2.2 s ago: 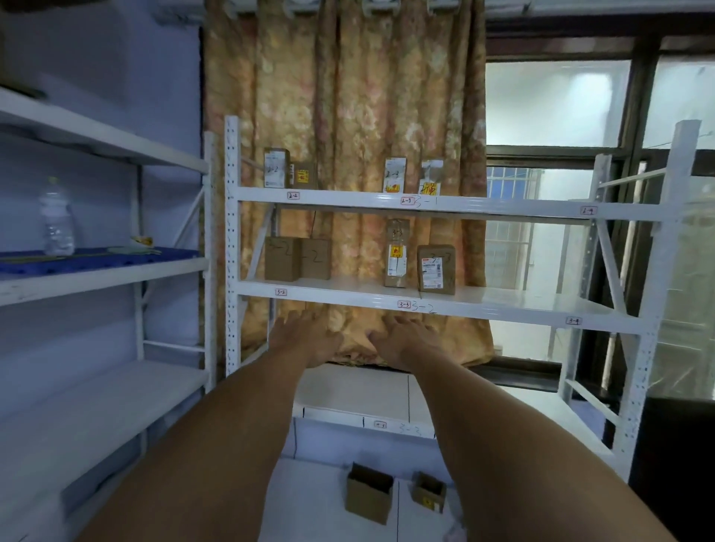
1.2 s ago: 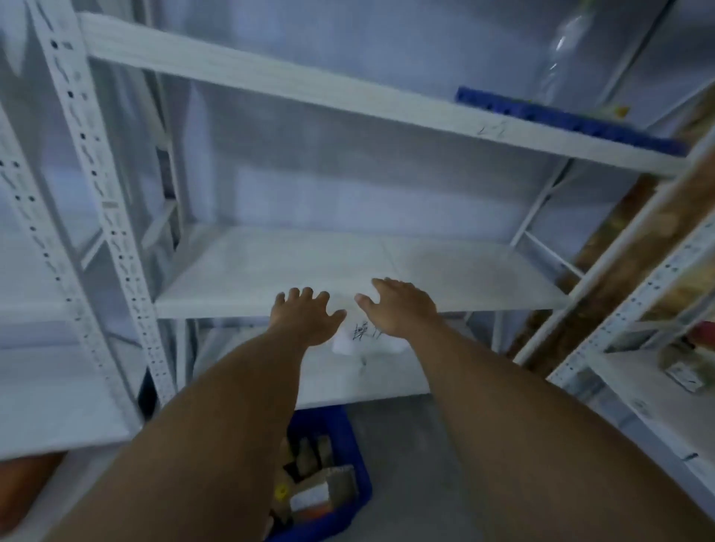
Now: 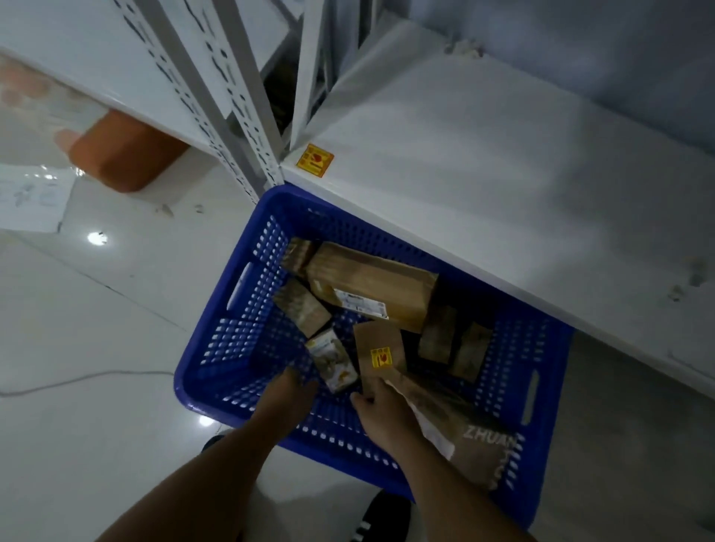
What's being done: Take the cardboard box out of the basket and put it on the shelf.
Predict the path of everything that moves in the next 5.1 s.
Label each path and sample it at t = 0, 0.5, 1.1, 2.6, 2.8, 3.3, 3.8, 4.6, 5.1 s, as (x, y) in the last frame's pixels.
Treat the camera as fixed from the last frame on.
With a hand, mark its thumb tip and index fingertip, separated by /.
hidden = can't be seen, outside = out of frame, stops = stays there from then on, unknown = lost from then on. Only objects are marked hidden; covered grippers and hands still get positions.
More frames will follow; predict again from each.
small cardboard box marked 4-2: (331, 360) (331, 360) (314, 366) hidden hidden hidden hidden hidden hidden
left hand: (313, 380)/(302, 386) (305, 319)/(301, 332) (312, 308)/(286, 317) unknown
right hand: (353, 391)/(361, 379) (319, 376)/(347, 355) (320, 374)/(334, 356) unknown

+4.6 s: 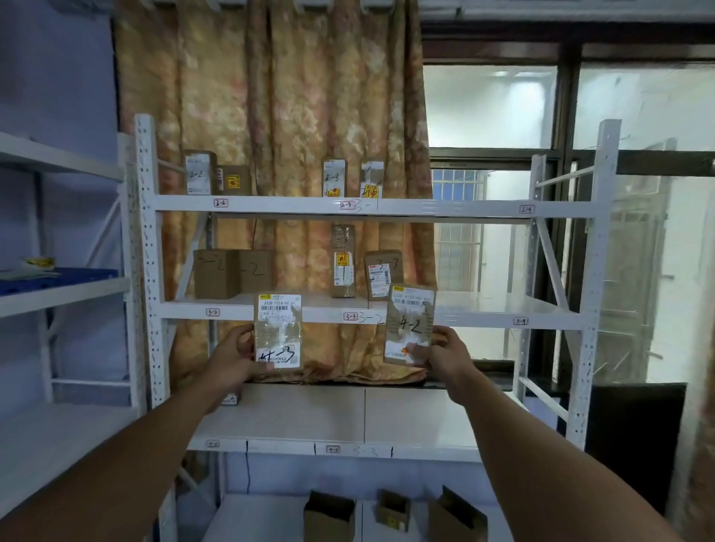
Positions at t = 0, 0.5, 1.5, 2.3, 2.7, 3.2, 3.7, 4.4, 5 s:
small cardboard box marked 4-3: (278, 331) (280, 333) (245, 318) (376, 361) (359, 382) (338, 388) (341, 388) (348, 385) (348, 385)
small cardboard box marked 4-2: (409, 325) (395, 331) (305, 315) (449, 354) (427, 382) (386, 380) (382, 387) (383, 387) (370, 368)
left hand: (274, 374)/(259, 332) (278, 371)/(259, 330) (242, 354)/(235, 322) (373, 392)/(365, 367) (358, 406)/(346, 389) (337, 412)/(328, 398) (338, 407)/(332, 392) (343, 406)/(329, 393) (363, 386)/(362, 377)
right hand: (406, 351)/(423, 333) (393, 359)/(406, 339) (308, 338)/(322, 321) (450, 377)/(458, 363) (430, 401)/(437, 394) (388, 398)/(395, 389) (383, 406)/(390, 397) (385, 406)/(391, 397) (370, 386)/(381, 377)

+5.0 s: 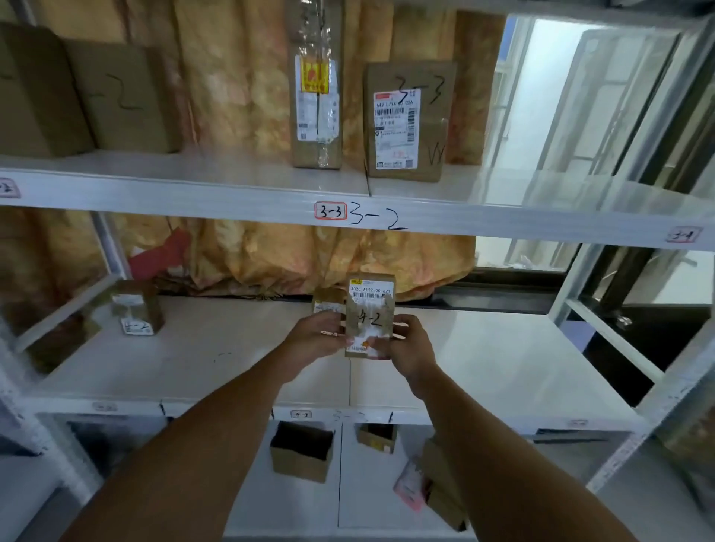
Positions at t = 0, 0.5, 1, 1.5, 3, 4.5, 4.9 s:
small cardboard box marked 4-2: (370, 316) (252, 327) (151, 314) (167, 317) (183, 312) stops
left hand: (354, 347)/(352, 326) (230, 361)/(227, 344) (142, 352)/(145, 335) (174, 350)/(174, 331) (169, 339)/(170, 331) unknown
right hand: (367, 345)/(386, 325) (259, 359)/(277, 336) (144, 337)/(169, 328) (165, 348)/(165, 329) (191, 334)/(216, 323) unknown

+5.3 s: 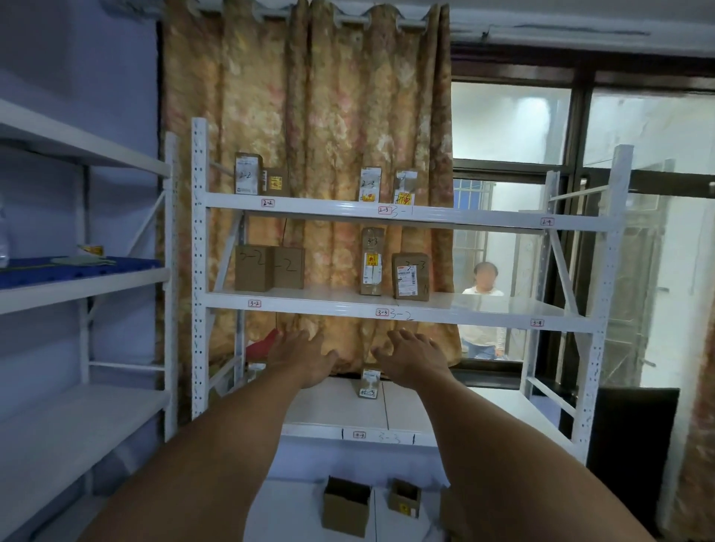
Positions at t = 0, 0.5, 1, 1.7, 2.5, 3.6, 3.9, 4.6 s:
long cardboard box marked 4-4: hidden hidden outside outside outside outside outside (206, 394)
left hand: (338, 350)/(322, 339) (60, 479)/(33, 471) outside outside unknown
right hand: (373, 345)/(389, 328) (114, 446)/(137, 423) outside outside outside outside outside (206, 416)/(234, 405)

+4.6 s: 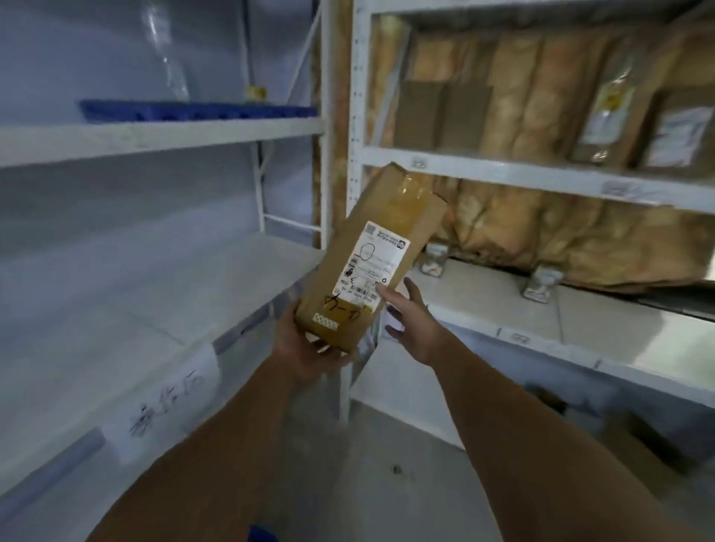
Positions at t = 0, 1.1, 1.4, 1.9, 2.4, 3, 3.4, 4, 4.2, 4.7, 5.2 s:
long cardboard box marked 4-4: (371, 259) (681, 251) (700, 277) outside outside outside outside outside outside outside outside
left hand: (309, 296)/(338, 309) (668, 191)/(675, 107) outside/(701, 74) outside/(666, 155) outside outside outside outside outside outside outside
right hand: (373, 286)/(400, 278) outside outside/(690, 226) outside outside outside outside outside outside outside outside

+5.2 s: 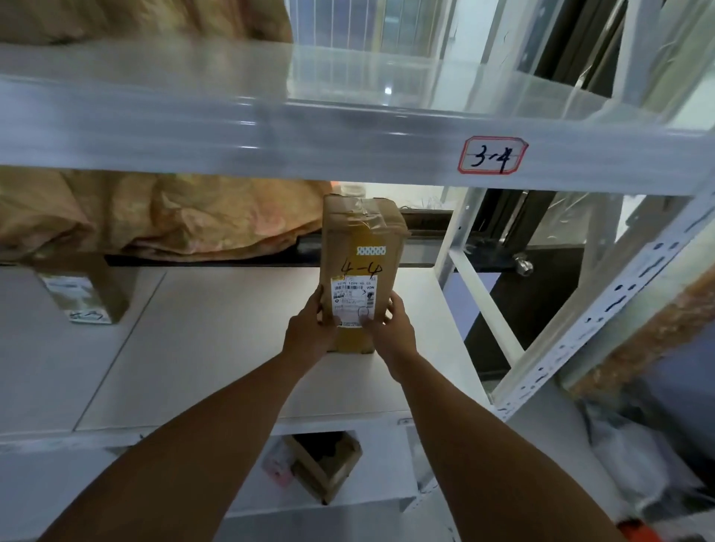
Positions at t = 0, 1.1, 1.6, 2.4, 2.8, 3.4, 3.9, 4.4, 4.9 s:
left hand: (338, 315)/(325, 283) (332, 322)/(311, 310) (107, 372)/(110, 319) unknown
right hand: (361, 313)/(382, 289) (360, 324)/(367, 324) (101, 390)/(186, 331) unknown

